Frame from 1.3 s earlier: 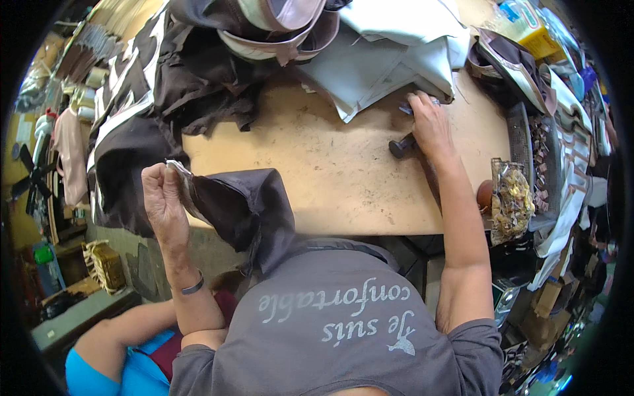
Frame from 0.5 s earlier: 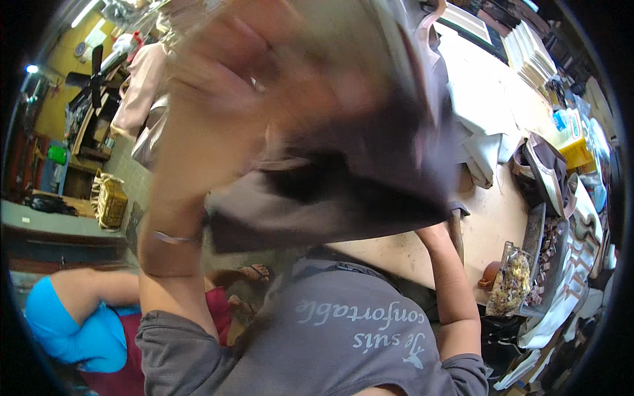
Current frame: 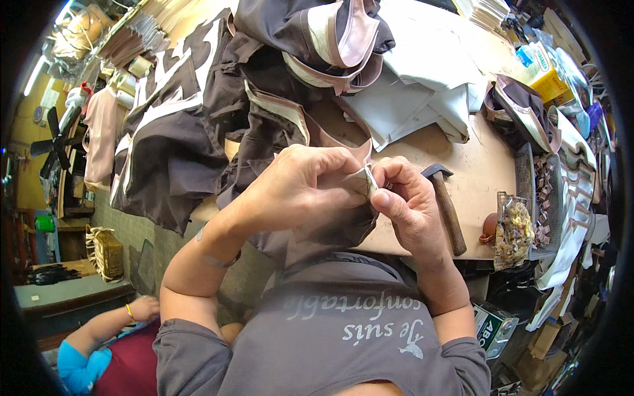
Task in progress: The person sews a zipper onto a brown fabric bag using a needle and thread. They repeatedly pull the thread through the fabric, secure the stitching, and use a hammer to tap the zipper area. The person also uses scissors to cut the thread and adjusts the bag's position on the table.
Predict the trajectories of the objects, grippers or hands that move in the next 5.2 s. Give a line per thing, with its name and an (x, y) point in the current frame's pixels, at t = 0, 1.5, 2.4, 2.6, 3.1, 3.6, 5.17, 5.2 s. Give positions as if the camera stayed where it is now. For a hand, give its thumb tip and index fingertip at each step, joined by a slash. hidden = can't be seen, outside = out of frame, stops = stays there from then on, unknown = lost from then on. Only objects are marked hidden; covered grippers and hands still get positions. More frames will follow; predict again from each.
brown fabric bag with pink trim: (312, 213) (309, 203) (304, 200) (301, 192) (306, 189) (297, 191) (289, 177) (290, 178)
left hand: (350, 200)/(357, 186) (340, 207)/(344, 191) (329, 177)/(332, 173) (309, 164)/(311, 159) (316, 196)/(315, 186) (312, 193)/(308, 185) (332, 205)/(320, 216) (333, 207)/(319, 217)
right hand: (375, 196)/(373, 186) (365, 234)/(378, 211) (347, 215)/(331, 205) (357, 273)/(340, 265) (334, 195)/(332, 182) (319, 185)/(314, 150) (338, 191)/(342, 187) (339, 191)/(343, 187)

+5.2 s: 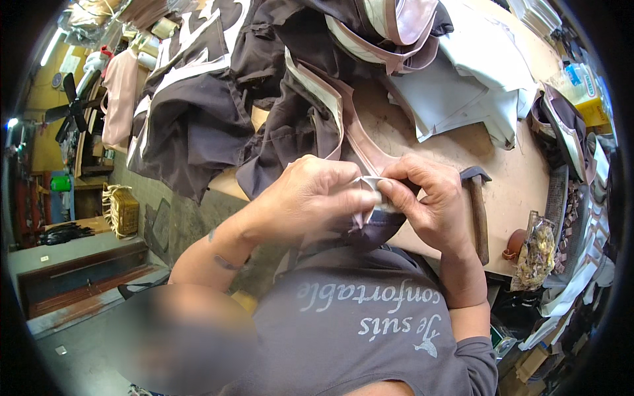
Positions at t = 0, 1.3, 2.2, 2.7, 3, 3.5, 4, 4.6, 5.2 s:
brown fabric bag with pink trim: (327, 163) (339, 173) (346, 192) (347, 192) (348, 193) (351, 180) (352, 180) (356, 179) (358, 184)
left hand: (372, 204)/(354, 211) (357, 201)/(362, 186) (348, 203)/(360, 188) (348, 208)/(359, 188) (350, 211)/(350, 192) (338, 214)/(342, 208) (361, 212)/(350, 217) (366, 215)/(361, 224) (367, 220)/(351, 227)
right hand: (381, 186)/(386, 182) (396, 203)/(393, 184) (391, 194)/(386, 194) (388, 201)/(375, 186) (383, 212)/(373, 189) (389, 214)/(375, 205) (390, 216)/(372, 213) (397, 218)/(390, 201) (388, 213)/(392, 209)

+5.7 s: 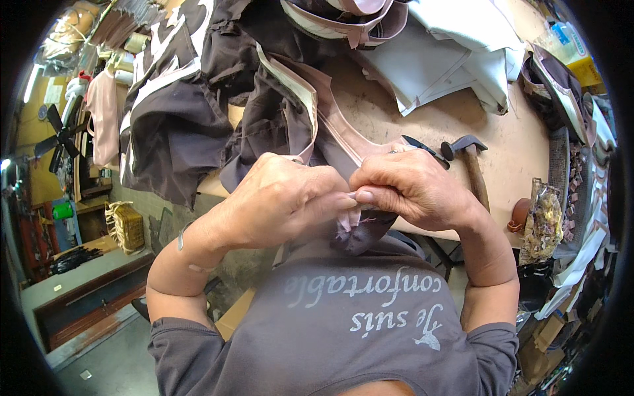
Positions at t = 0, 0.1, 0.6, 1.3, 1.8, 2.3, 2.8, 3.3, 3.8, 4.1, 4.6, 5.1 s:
brown fabric bag with pink trim: (329, 163) (331, 164) (319, 179) (264, 179) (279, 188) (279, 185) (278, 182) (274, 178) (282, 182) (278, 180) (229, 143) (291, 175)
hammer with wooden handle: (477, 176) (477, 176) (477, 176) (477, 176) (472, 167) (411, 150) (417, 184) (402, 174) (471, 165) (481, 180) stops
left hand: (344, 208)/(334, 202) (341, 209)/(335, 202) (295, 214)/(296, 204) (332, 173)/(329, 162) (350, 167)/(340, 140) (347, 153)/(335, 122) (343, 153)/(335, 125) (328, 143)/(336, 122) (283, 133)/(278, 120) (252, 106)/(269, 77) (169, 120)/(164, 103) (227, 242)/(245, 155)
right hand: (359, 201)/(365, 192) (360, 199)/(371, 192) (358, 232)/(372, 234) (369, 166)/(358, 159) (465, 171)/(477, 155) (399, 140)/(382, 123) (412, 182)/(393, 167) (389, 168)/(359, 150) (462, 170)/(465, 147) (317, 254)/(305, 218) (315, 208)/(303, 201) (396, 143)/(365, 123)

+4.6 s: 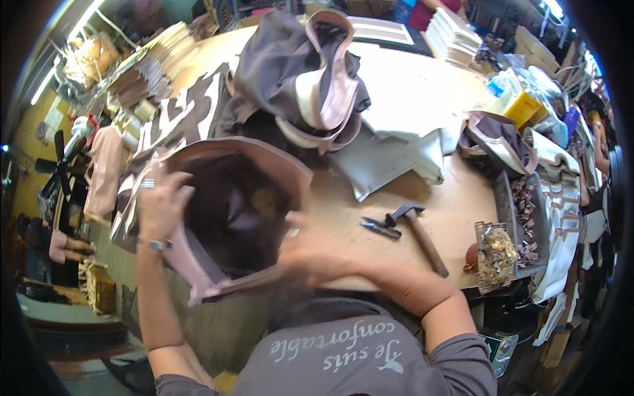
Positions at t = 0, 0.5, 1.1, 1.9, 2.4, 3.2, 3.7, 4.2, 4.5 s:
brown fabric bag with pink trim: (233, 218) (282, 241) (227, 256) (307, 272) (309, 276) (314, 277) stops
black thread snips: (380, 228) (380, 228) (382, 227) (394, 245) (392, 246) (387, 266) (391, 268) stops
left hand: (186, 191)/(183, 176) (238, 279)/(251, 224) (164, 269)/(145, 233) (370, 251)/(364, 241) (370, 252)/(370, 250) (375, 257)/(375, 248) (370, 263)/(372, 254) (376, 257)/(377, 248) (376, 255)/(375, 248)
right hand: (296, 272)/(288, 266) (353, 217)/(332, 207) (388, 233)/(389, 221) (390, 239)/(385, 240) (381, 252)/(379, 235) (390, 252)/(379, 263) (393, 247)/(385, 268) (398, 248)/(385, 263) (398, 250)/(385, 263)

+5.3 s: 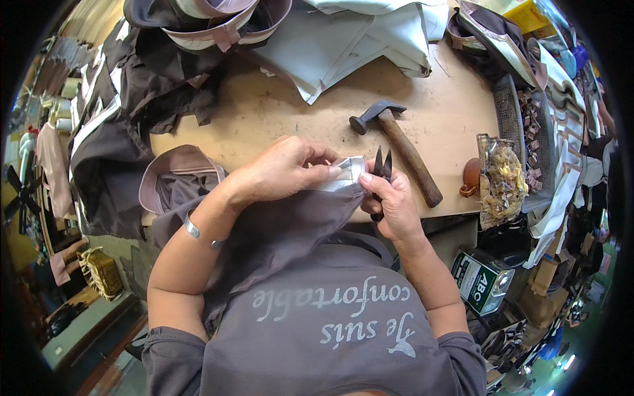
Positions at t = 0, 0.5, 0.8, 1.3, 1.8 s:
brown fabric bag with pink trim: (263, 223) (267, 217) (267, 218) (234, 219) (252, 224)
black thread snips: (380, 181) (399, 185) (395, 183) (377, 184) (371, 210)
left hand: (332, 171)/(336, 161) (277, 204)/(280, 169) (274, 194)/(274, 172) (337, 197)/(341, 173) (340, 195)/(338, 187)
right hand: (362, 175)/(361, 171) (385, 177)/(386, 171) (378, 175)/(375, 170) (358, 182)/(349, 183) (367, 187)/(350, 194)

